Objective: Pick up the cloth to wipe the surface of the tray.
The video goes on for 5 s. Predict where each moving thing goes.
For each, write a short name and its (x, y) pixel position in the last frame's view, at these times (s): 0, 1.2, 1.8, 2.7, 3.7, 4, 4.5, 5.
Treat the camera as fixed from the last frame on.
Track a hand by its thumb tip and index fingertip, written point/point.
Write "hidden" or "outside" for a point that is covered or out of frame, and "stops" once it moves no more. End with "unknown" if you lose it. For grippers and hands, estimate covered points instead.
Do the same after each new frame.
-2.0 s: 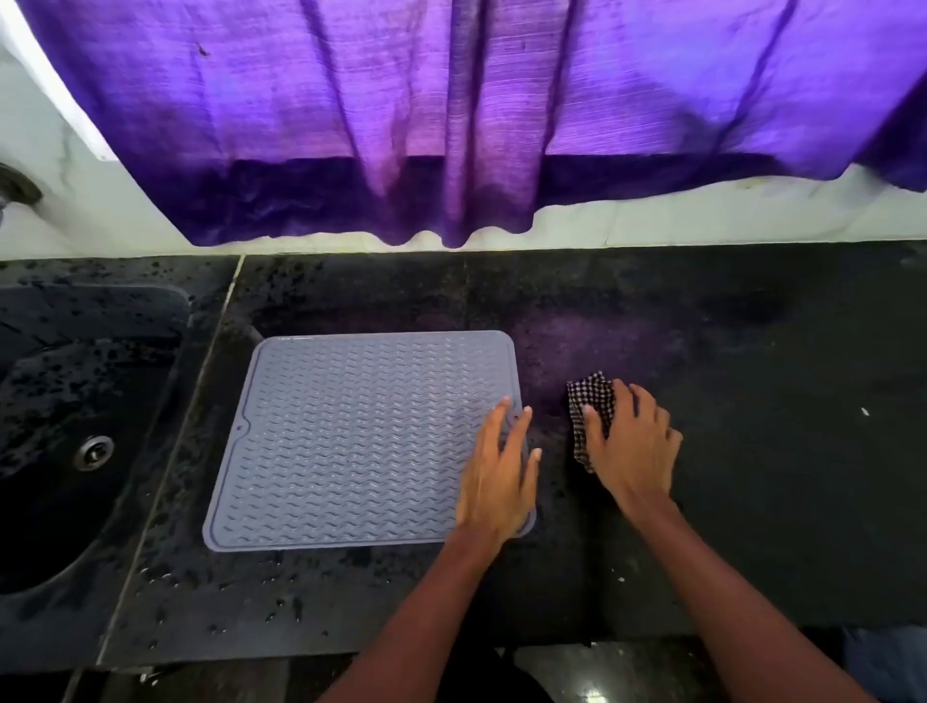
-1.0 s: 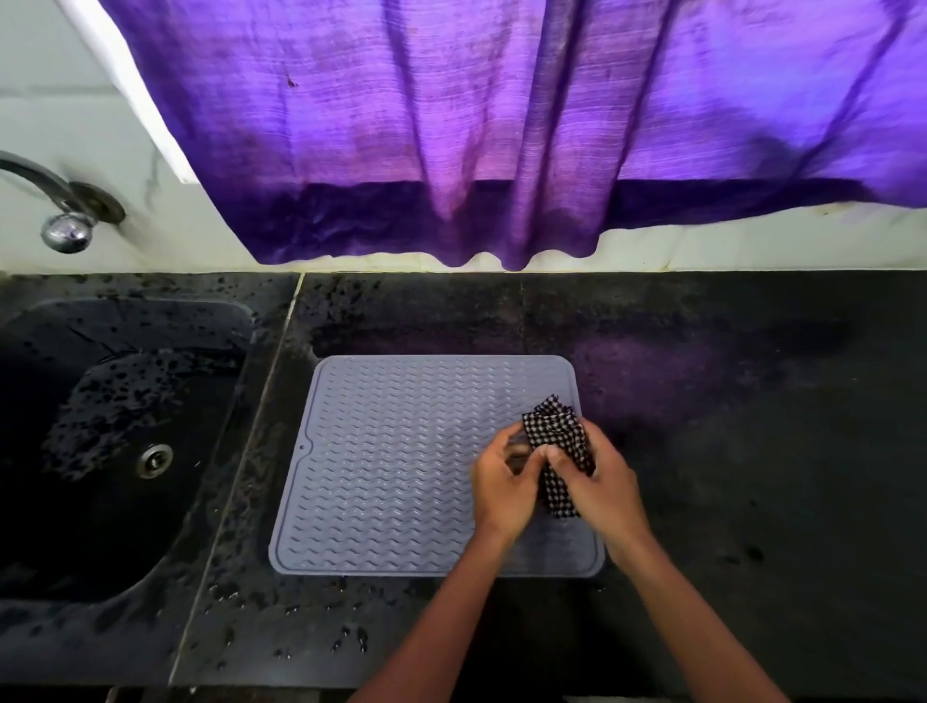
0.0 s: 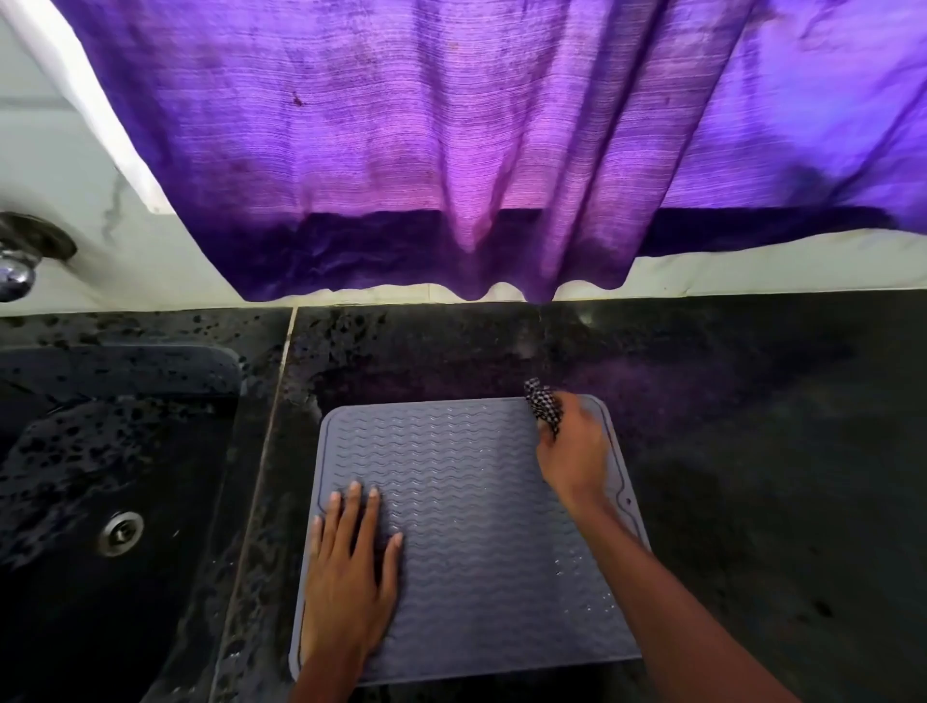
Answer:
black and white checkered cloth: (543, 404) (521, 410) (399, 413) (520, 414) (363, 413) (468, 409) (401, 426) (313, 431)
right hand: (546, 425)/(554, 398) (521, 423)/(528, 417) (401, 431)/(408, 415) (541, 432)/(520, 404) (395, 422)/(361, 399) (495, 419)/(462, 401) (429, 433)/(396, 414) (341, 434)/(317, 408)

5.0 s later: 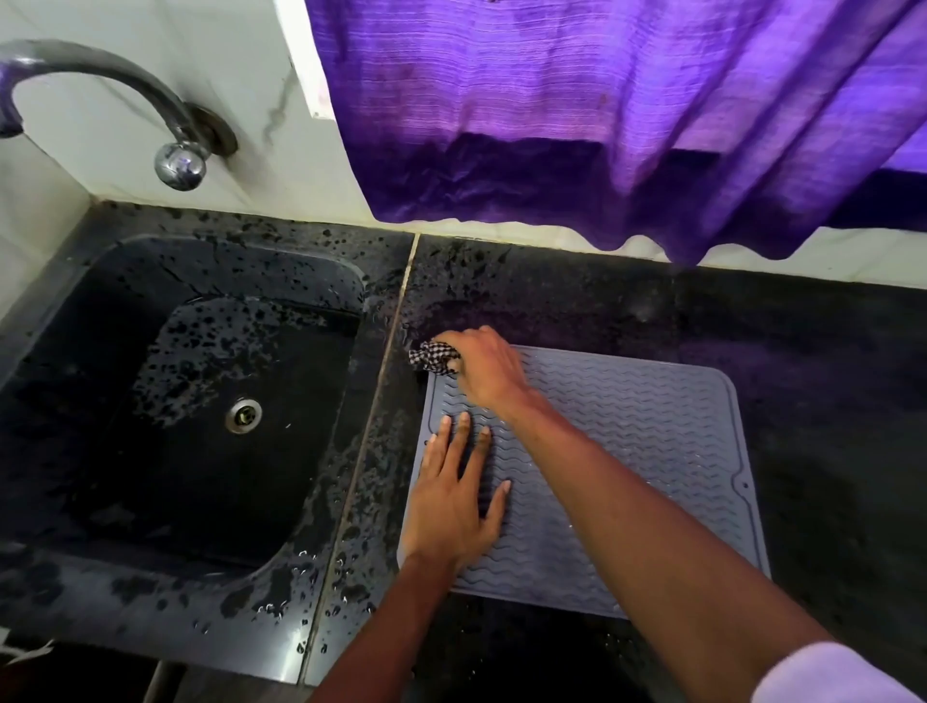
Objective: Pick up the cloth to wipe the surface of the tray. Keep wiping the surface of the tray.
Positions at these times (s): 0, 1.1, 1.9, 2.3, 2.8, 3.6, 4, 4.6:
black and white checkered cloth: (433, 357) (642, 376) (447, 357) (511, 362) (645, 376) (707, 386) (583, 370) (566, 369)
right hand: (457, 365)/(437, 335) (670, 384)/(635, 367) (468, 361)/(435, 340) (531, 364)/(508, 351) (657, 382)/(637, 366) (707, 388)/(717, 379) (582, 376)/(587, 365) (563, 373)/(567, 368)

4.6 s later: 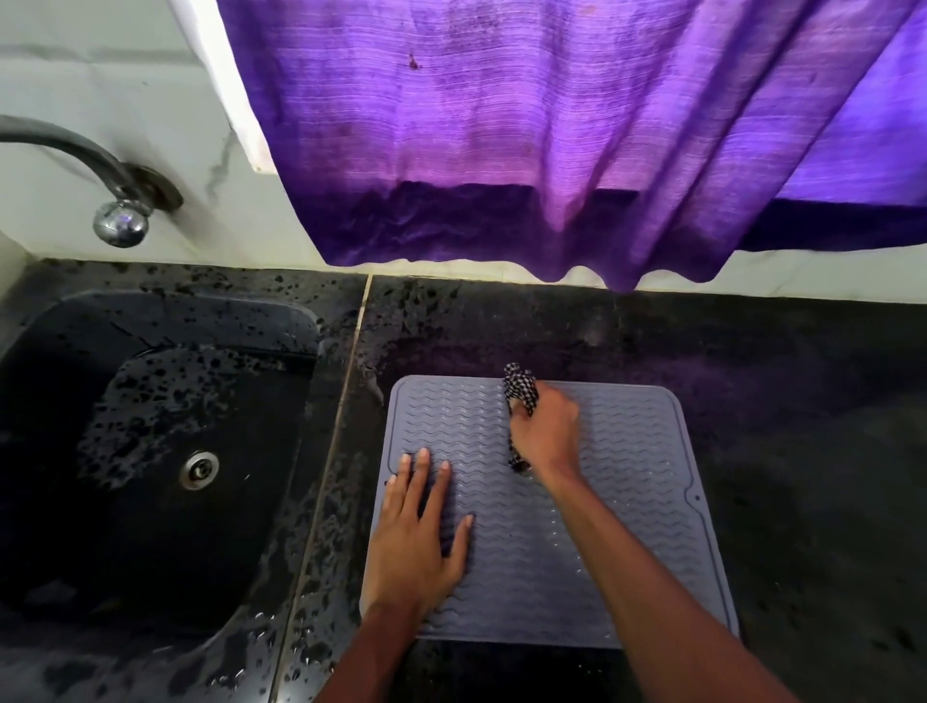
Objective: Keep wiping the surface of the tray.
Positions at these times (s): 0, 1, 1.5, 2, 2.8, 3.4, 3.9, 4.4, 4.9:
black and white checkered cloth: (520, 399) (455, 399) (464, 379) (442, 396) (473, 400) (382, 402) (487, 401) (473, 397) (598, 398)
left hand: (467, 515)/(440, 464) (453, 509)/(428, 467) stops
right hand: (517, 403)/(521, 398) (451, 405)/(456, 398) (475, 392)/(463, 370) (456, 405)/(437, 388) (480, 406)/(470, 391) (424, 401)/(391, 380) (506, 405)/(493, 388) (499, 406)/(474, 382) (617, 403)/(597, 389)

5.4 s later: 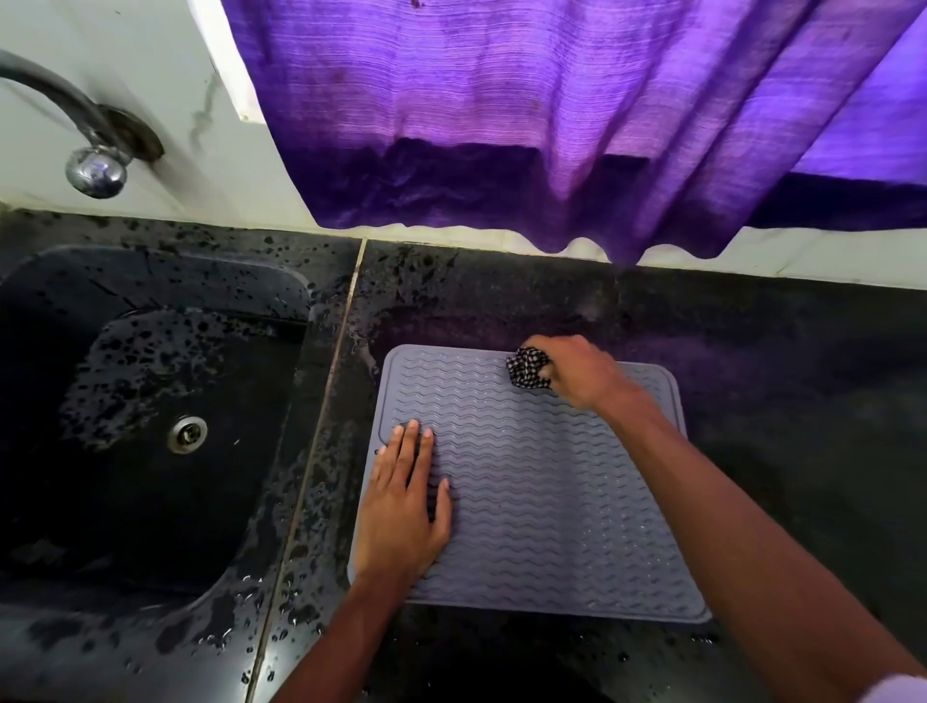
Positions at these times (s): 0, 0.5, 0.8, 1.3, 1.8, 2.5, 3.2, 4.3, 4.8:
black and white checkered cloth: (527, 368) (640, 377) (672, 378) (575, 380) (610, 370) (601, 376) (555, 373) (467, 371) (419, 358)
right hand: (549, 373)/(521, 354) (658, 389)/(637, 364) (675, 381)/(683, 356) (581, 384)/(587, 371) (629, 384)/(605, 362) (631, 393)/(596, 365) (582, 384)/(551, 365) (497, 380)/(462, 364) (443, 363)/(417, 352)

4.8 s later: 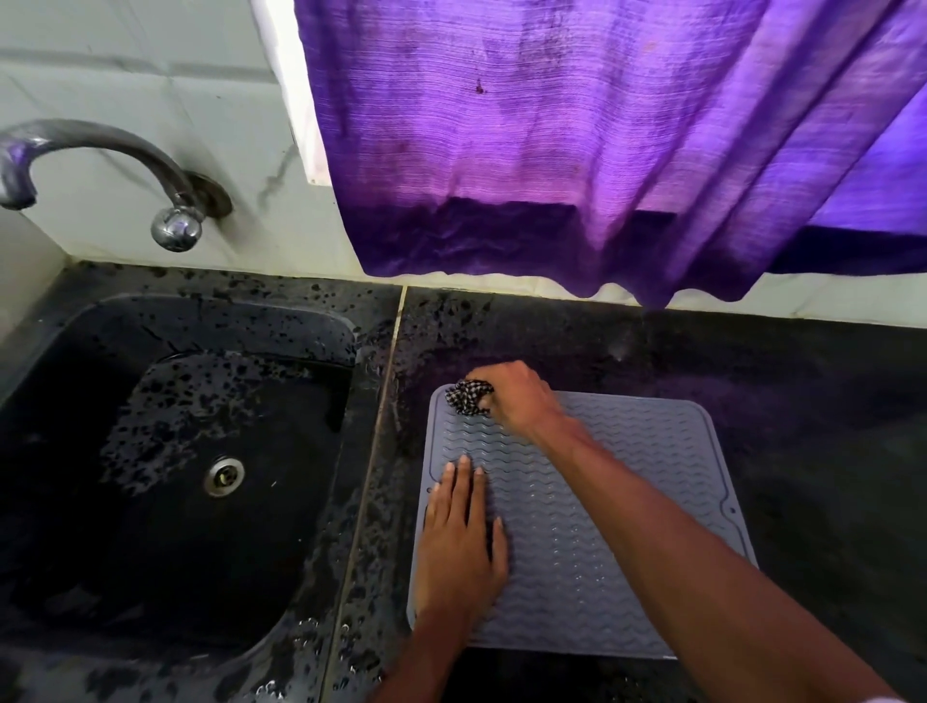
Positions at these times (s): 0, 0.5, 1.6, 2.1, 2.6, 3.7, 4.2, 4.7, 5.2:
black and white checkered cloth: (468, 397) (448, 421) (566, 429) (602, 427) (654, 425) (650, 443) (614, 449) (581, 439) (535, 445)
right hand: (491, 401)/(466, 391) (464, 430)/(446, 421) (589, 439)/(559, 420) (623, 441)/(596, 415) (670, 439)/(643, 410) (670, 457)/(645, 431) (638, 468)/(609, 439) (603, 452)/(575, 432) (561, 456)/(528, 440)

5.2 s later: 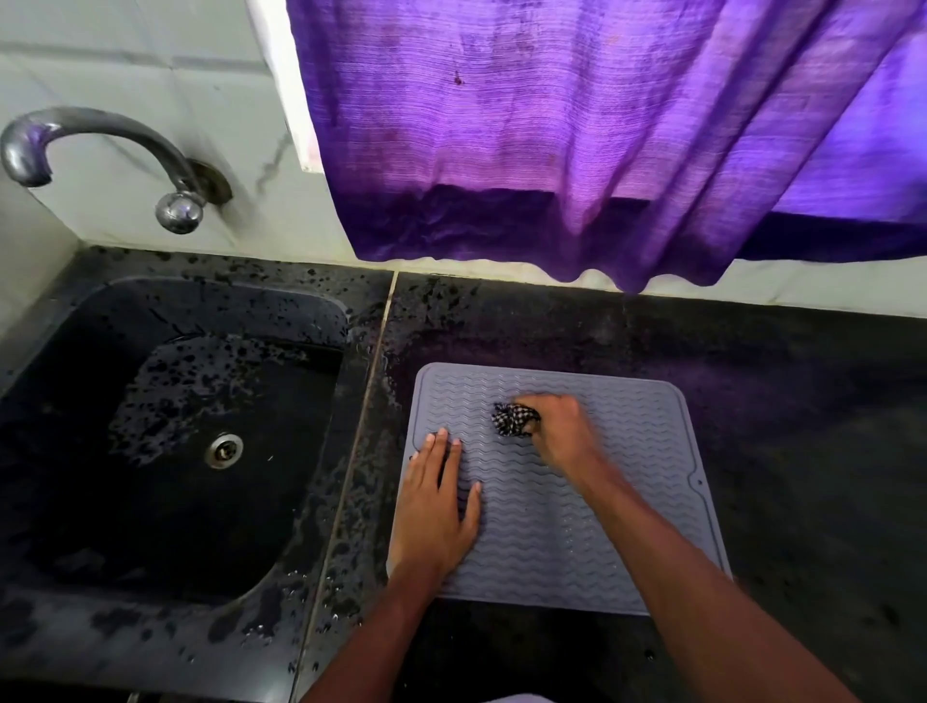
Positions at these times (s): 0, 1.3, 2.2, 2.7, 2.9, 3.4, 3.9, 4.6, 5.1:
black and white checkered cloth: (513, 419) (433, 401) (499, 381) (537, 379) (569, 383) (603, 386) (640, 394) (609, 400) (555, 410)
right hand: (537, 429)/(506, 414) (448, 408)/(429, 396) (520, 399)/(492, 370) (565, 390)/(534, 374) (590, 394)/(565, 385) (629, 397)/(596, 384) (661, 408)/(636, 385) (623, 412)/(599, 391) (574, 430)/(548, 404)

